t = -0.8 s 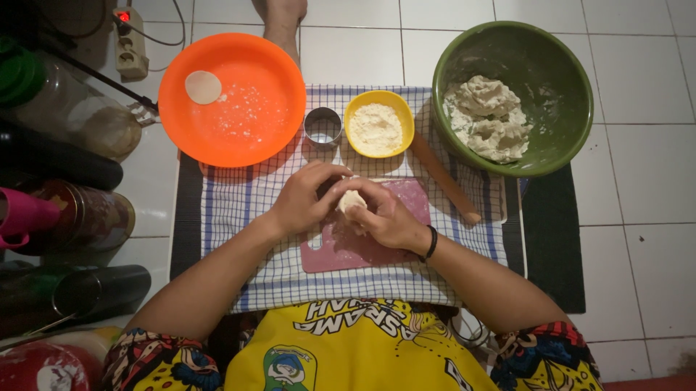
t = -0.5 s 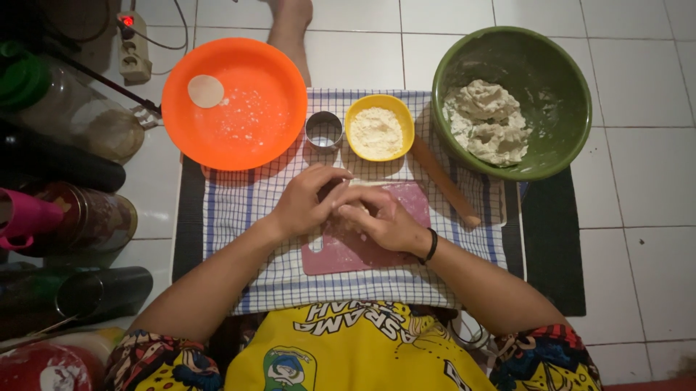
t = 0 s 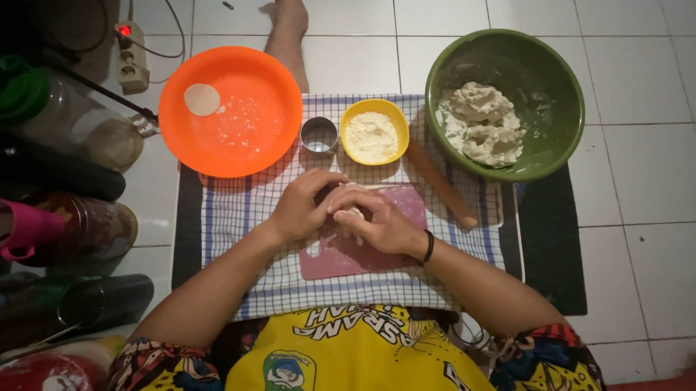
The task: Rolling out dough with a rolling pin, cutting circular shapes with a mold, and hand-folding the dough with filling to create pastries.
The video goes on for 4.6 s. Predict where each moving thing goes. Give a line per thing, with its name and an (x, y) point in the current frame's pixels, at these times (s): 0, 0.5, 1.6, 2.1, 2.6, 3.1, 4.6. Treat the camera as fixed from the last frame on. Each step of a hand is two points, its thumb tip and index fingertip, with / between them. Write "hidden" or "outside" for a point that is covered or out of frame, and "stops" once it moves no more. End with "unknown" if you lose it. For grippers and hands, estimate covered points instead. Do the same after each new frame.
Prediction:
small lump of white dough: (352, 216) (341, 223) (341, 216) (342, 217) (348, 206) (357, 202) hidden
right hand: (337, 218)/(329, 214) (339, 239)/(350, 208) (339, 222)/(355, 209) (339, 209)/(341, 203) (337, 230)/(335, 194) (343, 212)/(333, 194) (340, 211)/(323, 202)

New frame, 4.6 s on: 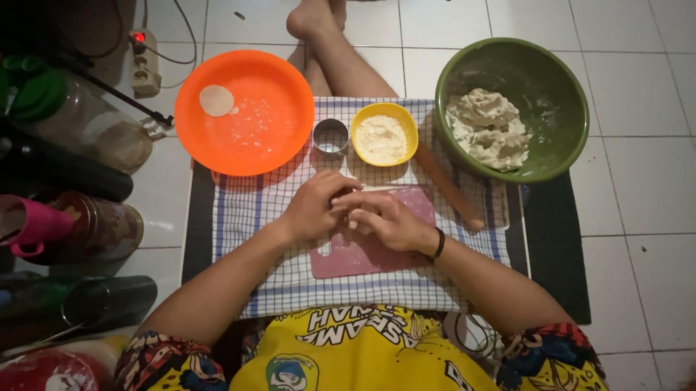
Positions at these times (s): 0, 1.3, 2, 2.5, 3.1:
small lump of white dough: hidden (359, 207) (365, 220) (369, 229) (368, 222)
right hand: (352, 212)/(335, 203) (351, 220)/(342, 195) (353, 225)/(358, 239) (351, 237)/(369, 246) (359, 223)/(335, 204)

